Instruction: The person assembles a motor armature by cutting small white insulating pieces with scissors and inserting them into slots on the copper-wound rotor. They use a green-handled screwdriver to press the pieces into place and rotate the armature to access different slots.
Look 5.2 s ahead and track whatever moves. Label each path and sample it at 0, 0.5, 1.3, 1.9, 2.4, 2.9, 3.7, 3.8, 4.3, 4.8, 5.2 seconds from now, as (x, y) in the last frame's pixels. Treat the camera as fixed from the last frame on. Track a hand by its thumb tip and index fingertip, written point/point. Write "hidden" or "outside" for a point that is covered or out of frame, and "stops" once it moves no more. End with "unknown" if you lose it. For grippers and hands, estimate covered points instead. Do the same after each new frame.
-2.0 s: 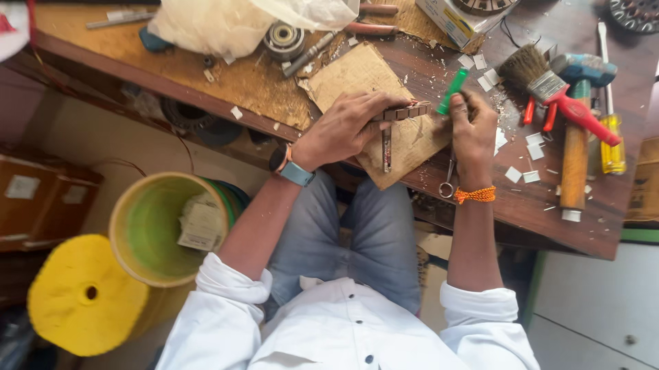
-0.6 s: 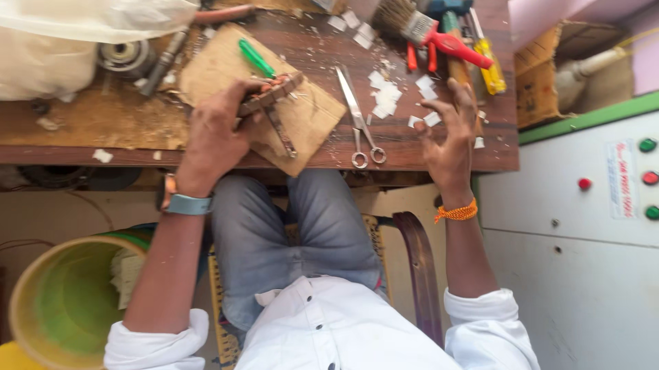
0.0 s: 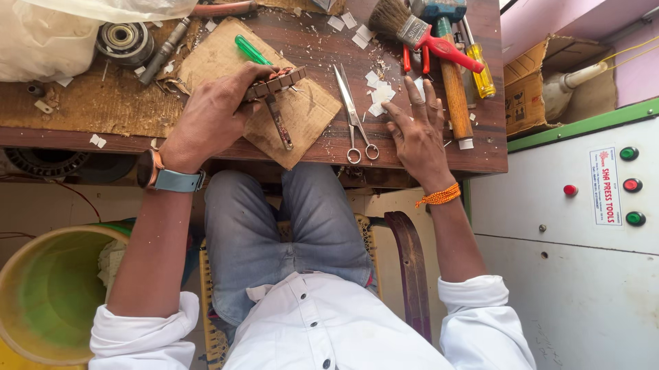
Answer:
steel scissors: (353, 117) (353, 117) (353, 117) (357, 127) (338, 191) (335, 203) (334, 199) (334, 199) (354, 183) (332, 200) (333, 198)
small white insulating piece: hidden (397, 132) (358, 205) (324, 188) (328, 170) (325, 167) (322, 164) (321, 164) (314, 155) (317, 162) (319, 163)
left hand: (258, 107)/(269, 70) (266, 112)/(255, 59) (356, 214)/(361, 196) (320, 194)/(323, 181) (323, 165)/(327, 163) (321, 163)/(325, 160) (317, 159)/(321, 158) (317, 158)/(320, 158) (310, 160)/(309, 154) (314, 161)/(317, 155) (316, 160)/(318, 158)
right hand: (383, 124)/(381, 100) (384, 174)/(398, 133) (365, 205)/(371, 186) (372, 165)/(384, 139) (355, 231)/(348, 205) (348, 254)/(329, 230) (344, 250)/(331, 234) (343, 249)/(335, 237) (355, 236)/(343, 214) (338, 257)/(324, 224) (338, 258)/(327, 229)

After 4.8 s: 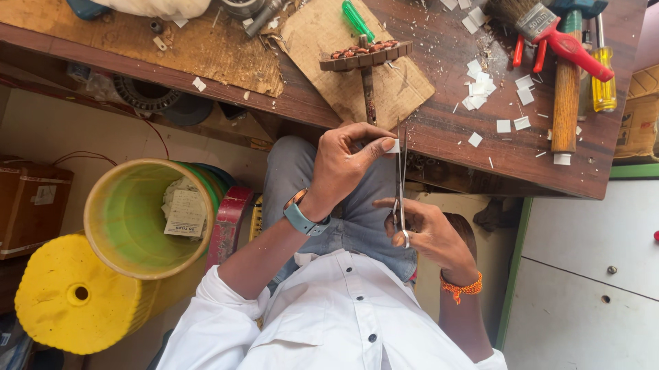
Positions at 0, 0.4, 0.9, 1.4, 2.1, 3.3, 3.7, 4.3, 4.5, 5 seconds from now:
steel scissors: (401, 187) (401, 185) (401, 184) (467, 133) (443, 98) stops
small white insulating piece: (392, 146) (394, 147) (392, 143) (359, 147) (362, 152) (352, 148) (355, 126) (371, 126) (365, 130) (358, 149)
left hand: (390, 143)/(393, 138) (392, 144)/(393, 141) (391, 136)/(391, 139) (355, 148)/(352, 148) (358, 157)/(356, 156) (346, 149)/(349, 147) (349, 134)/(349, 125) (369, 135)/(367, 126) (360, 136)/(358, 127) (354, 149)/(354, 147)
right hand: (389, 245)/(378, 209) (388, 246)/(380, 214) (393, 238)/(389, 227) (450, 152)/(474, 116) (371, 162)/(366, 147) (358, 152)/(357, 141) (356, 131)/(356, 125) (376, 131)/(377, 120) (369, 135)/(371, 124) (363, 156)/(367, 149)

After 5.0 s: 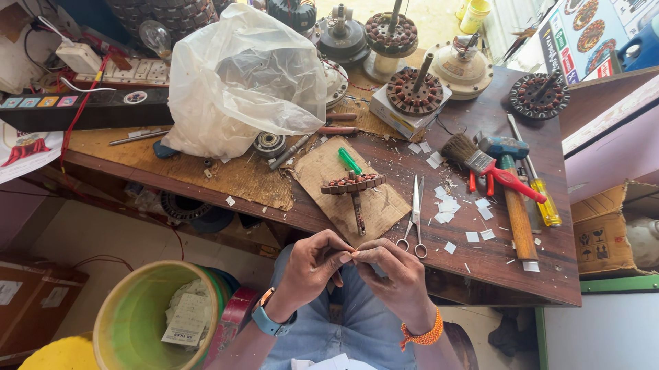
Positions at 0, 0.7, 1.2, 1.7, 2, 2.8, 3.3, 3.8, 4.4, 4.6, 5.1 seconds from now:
copper-wound armature with shaft: (353, 185) (353, 185) (353, 185) (353, 185) (353, 185) (364, 201) stops
small white insulating piece: (352, 254) (350, 242) (347, 263) (355, 285) (379, 273) (381, 195) (385, 201) (386, 199) (384, 194) (382, 196) (379, 203)
left hand: (349, 254)/(350, 253) (345, 244)/(341, 240) (343, 272)/(344, 257) (354, 286)/(345, 279) (363, 255)/(358, 223) (364, 205)/(366, 184) (369, 208)/(375, 177) (374, 205)/(377, 188) (385, 208)/(383, 181) (379, 200)/(385, 179) (374, 208)/(380, 196)
right hand: (356, 260)/(359, 254) (354, 241)/(354, 237) (353, 264)/(354, 259) (362, 286)/(357, 288) (386, 274)/(386, 271) (389, 198)/(391, 193) (392, 201)/(393, 200) (392, 200)/(392, 192) (393, 197)/(388, 191) (389, 198)/(388, 191) (387, 206)/(383, 201)

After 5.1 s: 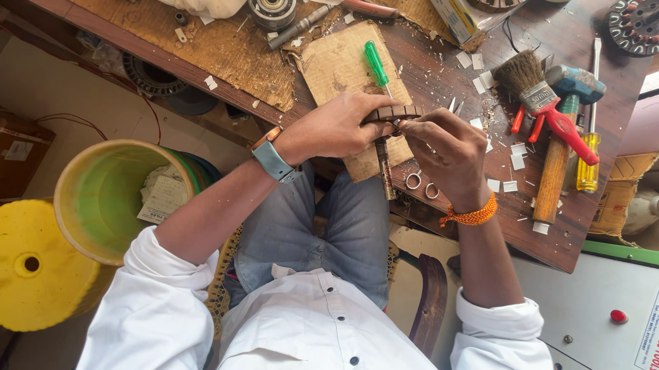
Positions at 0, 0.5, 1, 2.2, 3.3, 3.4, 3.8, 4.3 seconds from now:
copper-wound armature with shaft: (388, 118) (393, 117) (400, 120) (401, 112) (388, 118) (389, 118) (391, 125) (389, 126)
small white insulating piece: (398, 124) (406, 121) (413, 125) hidden hidden hidden hidden hidden
left hand: (389, 128)/(400, 114) (400, 126)/(406, 114) (398, 130)/(398, 119) (399, 122)/(395, 111) (384, 136)/(397, 94) (386, 142)/(395, 98) (391, 147)/(388, 117) (394, 155)/(387, 130)
right hand: (407, 130)/(405, 124) (418, 128)/(413, 120) (424, 132)/(423, 125) (420, 125)/(416, 115) (393, 126)/(412, 95) (391, 129)/(414, 97) (402, 138)/(414, 120) (403, 146)/(410, 140)

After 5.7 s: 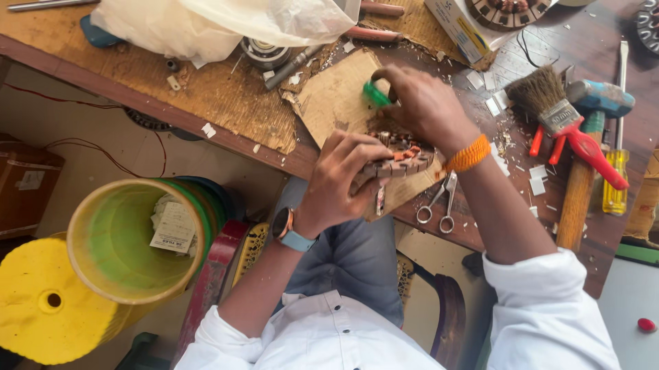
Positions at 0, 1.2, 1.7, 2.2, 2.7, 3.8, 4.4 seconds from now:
copper-wound armature with shaft: (393, 161) (396, 168) (398, 166) (400, 163) (404, 158) (402, 148) (417, 146)
green-handled screwdriver: (379, 98) (494, 203) (474, 203) (462, 173) (500, 227) (451, 211) (511, 199)
left hand: (386, 178)/(386, 153) (394, 197)/(391, 170) (395, 195)/(395, 167) (390, 183)/(408, 162) (399, 183)/(412, 152) (409, 162)/(411, 142) (433, 150)/(444, 130)
right hand: (375, 113)/(375, 76) (470, 206)/(576, 208) (449, 204)/(525, 199) (441, 178)/(470, 159) (477, 209)/(504, 198) (430, 190)/(440, 181) (498, 180)/(500, 169)

